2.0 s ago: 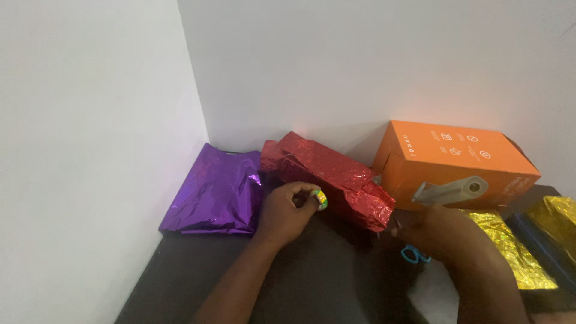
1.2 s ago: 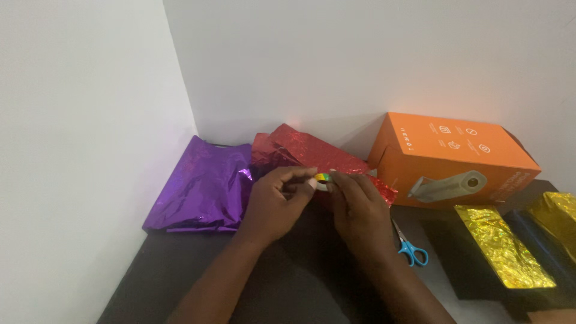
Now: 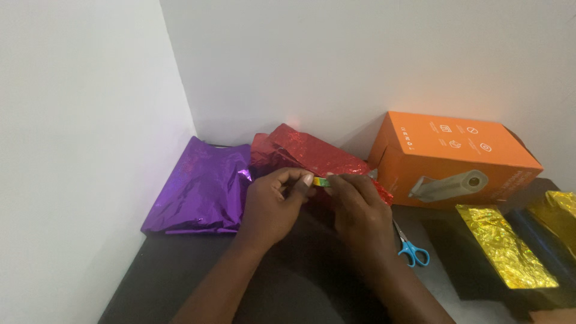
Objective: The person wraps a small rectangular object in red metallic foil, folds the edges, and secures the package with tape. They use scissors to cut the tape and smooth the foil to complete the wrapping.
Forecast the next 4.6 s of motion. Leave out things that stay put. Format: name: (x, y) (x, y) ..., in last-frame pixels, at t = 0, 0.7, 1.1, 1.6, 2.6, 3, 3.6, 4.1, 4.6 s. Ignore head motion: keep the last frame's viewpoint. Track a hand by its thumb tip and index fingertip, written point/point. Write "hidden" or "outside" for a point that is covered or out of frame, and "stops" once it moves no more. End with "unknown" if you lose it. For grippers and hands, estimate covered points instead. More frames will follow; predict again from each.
small roll of clear tape: (320, 183) (320, 182) (320, 181) (317, 185) (319, 181) (321, 183) (328, 184) (327, 182) (389, 190)
left hand: (309, 180)/(311, 179) (308, 180)/(313, 177) (310, 181)/(312, 180) (310, 184)/(312, 191) (311, 184)/(310, 185) (311, 183)/(317, 190) (303, 177)/(307, 183) (303, 174)/(305, 189) (301, 169)/(303, 191)
right hand: (337, 191)/(332, 177) (340, 191)/(332, 178) (336, 193)/(328, 180) (340, 188)/(332, 176) (341, 191)/(331, 175) (343, 194)/(330, 174) (341, 187)/(339, 173) (339, 182)/(341, 169) (401, 183)/(400, 175)

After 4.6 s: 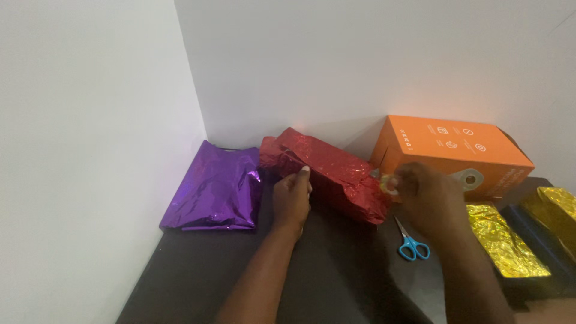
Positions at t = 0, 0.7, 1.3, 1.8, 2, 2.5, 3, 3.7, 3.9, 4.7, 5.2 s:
red foil-wrapped box: (327, 176) (327, 176) (327, 176) (323, 165) (316, 167) (322, 176) (320, 177) (317, 179) (318, 179) (319, 180) (318, 172)
small roll of clear tape: (390, 184) (417, 219) (420, 233) stops
left hand: (307, 169)/(309, 190) (303, 168)/(302, 189) (301, 167)/(302, 186) (300, 182)/(302, 153) (283, 173)/(282, 150) (273, 152)/(269, 150) (264, 184)/(264, 170) (274, 171)/(268, 149) (274, 171)/(269, 145) (279, 163)/(250, 144) (283, 187)/(265, 146)
right hand: (401, 180)/(400, 173) (416, 220)/(428, 216) (427, 211)/(429, 211) (338, 200)/(345, 168) (340, 200)/(337, 177) (358, 189)/(355, 175) (322, 213)/(322, 173) (305, 209)/(307, 164) (308, 208)/(305, 164) (309, 207)/(315, 160) (307, 208)/(311, 158)

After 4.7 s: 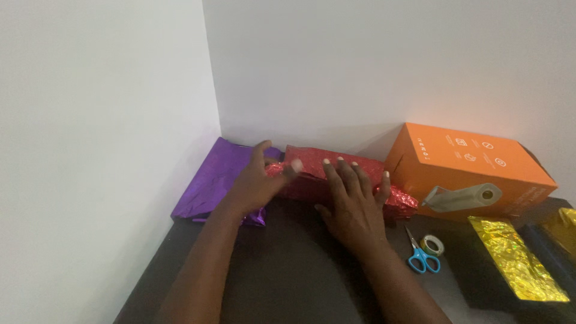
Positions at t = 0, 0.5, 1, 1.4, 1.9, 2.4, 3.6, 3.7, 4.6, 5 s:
red foil-wrapped box: (337, 179) (338, 177) (338, 177) (335, 175) (336, 176) (334, 178) (336, 166) stops
left hand: (293, 163)/(265, 143) (295, 188)/(280, 146) (302, 183)/(288, 141) (303, 154)/(281, 123) (298, 167)/(296, 122) (305, 172)/(305, 167) (308, 171)/(298, 162) (301, 167)/(293, 164) (309, 175)/(307, 175) (304, 165)/(308, 164)
right hand: (320, 210)/(329, 163) (318, 211)/(326, 161) (324, 208)/(330, 158) (321, 211)/(344, 159) (318, 217)/(329, 167) (319, 215)/(333, 166) (323, 198)/(355, 165) (325, 200)/(355, 166) (326, 200)/(354, 165) (321, 203)/(347, 168)

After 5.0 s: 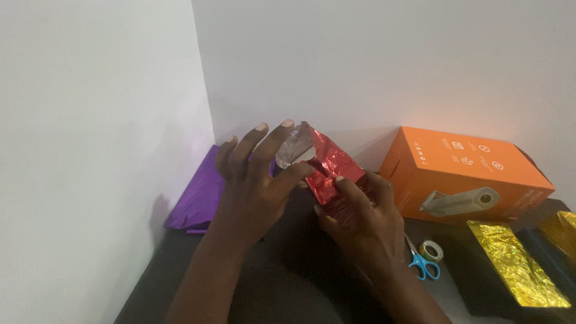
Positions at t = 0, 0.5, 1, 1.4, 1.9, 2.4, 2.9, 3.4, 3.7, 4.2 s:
red foil-wrapped box: (331, 176) (328, 176) (328, 177) (322, 189) (322, 190) (327, 184) stops
left hand: (300, 174)/(304, 174) (298, 173)/(293, 161) (301, 182)/(306, 169) (318, 191)/(306, 187) (311, 190)/(301, 179) (328, 213)/(312, 194) (317, 197)/(310, 195) (315, 197)/(313, 180) (324, 198)/(324, 188) (323, 200)/(323, 192)
right hand: (319, 212)/(344, 176) (317, 215)/(341, 178) (317, 215)/(339, 179) (311, 226)/(328, 187) (309, 229)/(328, 186) (315, 219)/(356, 172) (318, 221)/(342, 182) (319, 223)/(342, 185) (318, 222)/(339, 183) (317, 221)/(334, 180)

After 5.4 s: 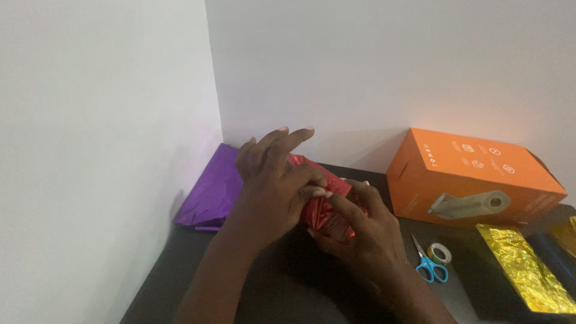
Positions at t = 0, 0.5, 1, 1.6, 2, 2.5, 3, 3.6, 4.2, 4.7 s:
red foil-wrapped box: (328, 198) (328, 199) (326, 201) (332, 180) (334, 173) (336, 176) (352, 171) (347, 171) (329, 170) (333, 172)
left hand: (326, 192)/(316, 186) (329, 189)/(312, 181) (326, 192)/(304, 166) (218, 118)/(228, 120) (306, 91)/(297, 109) (307, 143)/(304, 141) (355, 168)/(344, 110) (333, 154)/(317, 142) (298, 147)/(293, 140) (321, 158)/(312, 148)
right hand: (315, 234)/(330, 192) (313, 237)/(331, 195) (313, 238)/(322, 199) (323, 221)/(342, 186) (326, 213)/(345, 180) (326, 209)/(344, 176) (337, 204)/(361, 170) (333, 201)/(353, 169) (327, 204)/(337, 171) (325, 206)/(335, 174)

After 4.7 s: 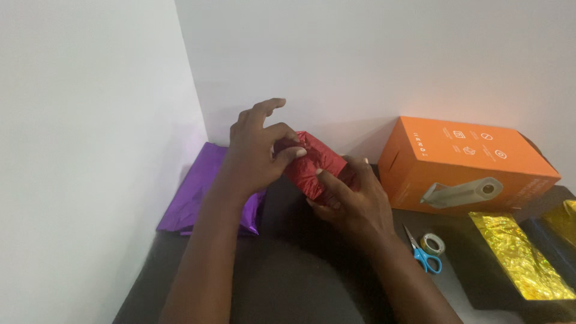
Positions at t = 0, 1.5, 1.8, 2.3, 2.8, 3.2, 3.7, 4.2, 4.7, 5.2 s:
red foil-wrapped box: (318, 167) (343, 160) (361, 150) (352, 150) (346, 154) (339, 161) (308, 185) (313, 178) (319, 177) (314, 174)
left hand: (304, 154)/(295, 143) (346, 144)/(326, 130) (360, 164)/(352, 131) (347, 177)/(356, 132) (340, 175)/(346, 138) (317, 147)/(332, 127) (299, 174)/(314, 149) (312, 170)/(310, 134) (317, 171)/(299, 149) (313, 157)/(297, 137)
right hand: (312, 203)/(320, 169) (324, 192)/(344, 159) (340, 183)/(364, 154) (339, 185)/(359, 152) (333, 185)/(350, 153) (321, 194)/(343, 157) (315, 222)/(319, 175) (338, 190)/(346, 152) (350, 171)/(358, 151) (368, 174)/(374, 169)

